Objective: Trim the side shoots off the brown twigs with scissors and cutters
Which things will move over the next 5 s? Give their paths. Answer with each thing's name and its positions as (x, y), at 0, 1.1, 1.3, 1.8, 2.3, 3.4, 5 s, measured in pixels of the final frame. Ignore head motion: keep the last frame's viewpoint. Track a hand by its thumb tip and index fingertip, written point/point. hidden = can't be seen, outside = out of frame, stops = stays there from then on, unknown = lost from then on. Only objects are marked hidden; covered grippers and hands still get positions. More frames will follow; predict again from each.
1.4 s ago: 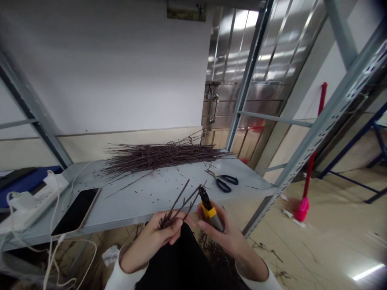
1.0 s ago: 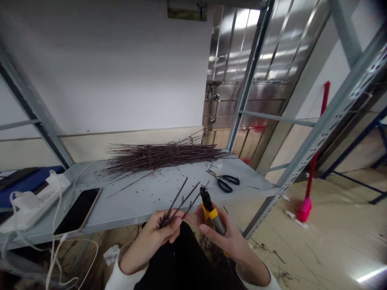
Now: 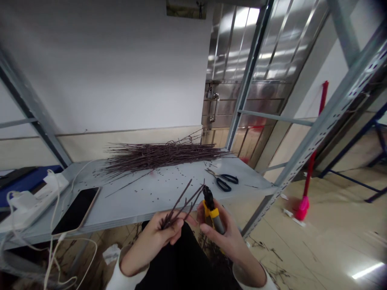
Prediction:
small handful of brown twigs: (176, 212) (174, 214) (174, 217) (165, 203) (152, 208) (165, 212) (157, 217)
yellow-handled cutters: (212, 210) (215, 209) (213, 202) (211, 223) (338, 211) (201, 202) (221, 168)
left hand: (189, 217)/(194, 228) (188, 222)/(194, 233) (187, 223)/(192, 235) (177, 204)/(175, 221) (161, 209)/(161, 225) (174, 214)/(181, 223) (171, 218)/(169, 235)
right hand: (199, 225)/(199, 209) (202, 218)/(205, 211) (206, 205)/(208, 201) (196, 232)/(201, 233) (325, 191)/(324, 202) (199, 213)/(197, 207) (221, 171)/(226, 176)

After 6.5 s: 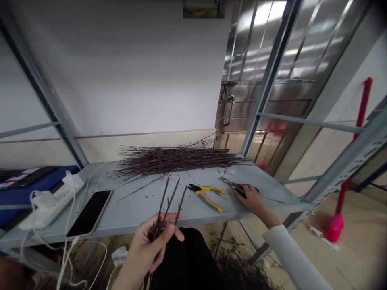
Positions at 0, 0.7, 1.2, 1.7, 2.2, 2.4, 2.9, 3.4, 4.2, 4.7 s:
small handful of brown twigs: (162, 220) (163, 223) (163, 220) (167, 219) (168, 220) (168, 220) (166, 220) (169, 221) stops
dark-handled scissors: (237, 188) (238, 194) (239, 211) (227, 214) (229, 211) (231, 211) (236, 210) (231, 220) (231, 221) (233, 223)
left hand: (173, 221)/(178, 217) (174, 227)/(180, 224) (178, 223)/(182, 220) (183, 223)/(187, 219) (184, 224)/(186, 219) (183, 224)/(186, 220) (181, 224)/(185, 222) (185, 225)/(188, 220) (186, 227)/(188, 223) (187, 229)/(190, 226)

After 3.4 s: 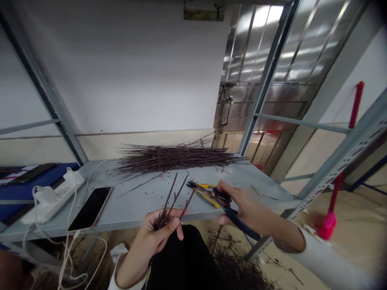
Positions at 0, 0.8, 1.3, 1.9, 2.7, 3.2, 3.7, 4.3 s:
small handful of brown twigs: (168, 213) (168, 214) (169, 214) (168, 214) (164, 220) (161, 225) stops
dark-handled scissors: (224, 205) (224, 206) (225, 207) (227, 214) (229, 212) (227, 208) (223, 218) (226, 216)
left hand: (184, 216)/(186, 213) (184, 217)/(186, 216) (185, 219)/(187, 218) (183, 217)/(186, 215) (179, 224)/(186, 224) (177, 232)/(182, 235) unknown
right hand: (214, 219)/(223, 202) (212, 221)/(224, 203) (214, 222)/(225, 204) (207, 217)/(228, 213) (217, 223)/(235, 211) (218, 206)/(228, 200) (208, 226)/(221, 208) (210, 227)/(221, 207)

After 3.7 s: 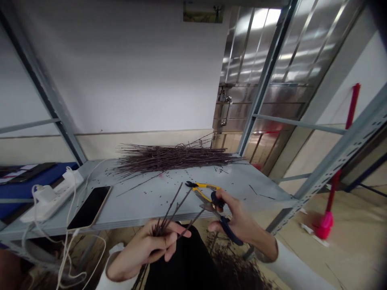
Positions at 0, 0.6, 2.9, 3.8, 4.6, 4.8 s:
small handful of brown twigs: (161, 223) (162, 222) (171, 213) stops
yellow-handled cutters: (201, 189) (201, 189) (201, 189) (201, 189) (209, 190) (209, 194)
dark-handled scissors: (218, 212) (221, 210) hidden (231, 188) stops

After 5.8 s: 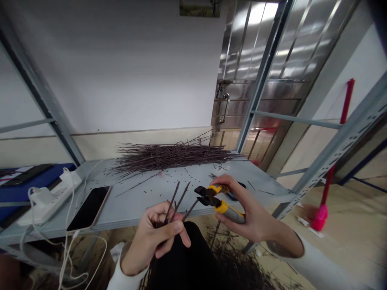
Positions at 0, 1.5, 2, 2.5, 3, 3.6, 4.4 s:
small handful of brown twigs: (171, 217) (176, 213) (176, 209) (172, 203) (173, 208) (173, 210) (176, 209)
yellow-handled cutters: (220, 201) (218, 199) (210, 195) (214, 199) (220, 216) stops
left hand: (184, 220)/(175, 227) (189, 214)/(175, 227) (190, 208)/(185, 220) (186, 209)/(184, 210) (179, 211)/(183, 216) (185, 216)/(187, 220) (189, 219)/(188, 226)
right hand: (217, 212)/(212, 185) (217, 206)/(208, 197) (201, 204)/(204, 204) (205, 209)/(215, 211) (216, 233)/(224, 231) (214, 228)/(218, 230) (232, 212)/(225, 205)

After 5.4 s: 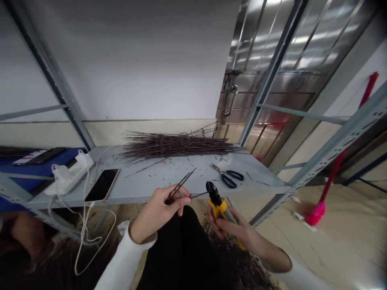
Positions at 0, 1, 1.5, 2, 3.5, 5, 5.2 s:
small handful of brown twigs: (178, 189) (181, 189) (182, 189) (175, 194) (185, 185) hidden (170, 185)
yellow-handled cutters: (220, 207) (202, 183) (200, 187) (201, 192) (202, 181) (197, 178) (200, 182)
left hand: (190, 196)/(189, 200) (181, 188)/(186, 184) (182, 191)/(187, 188) (184, 194)/(187, 195) (203, 207)/(195, 180) unknown
right hand: (212, 218)/(211, 221) (195, 185)/(195, 187) (193, 191)/(189, 189) (194, 196)/(191, 195) (193, 185)/(194, 189) (188, 178)/(189, 186) (192, 183)/(188, 184)

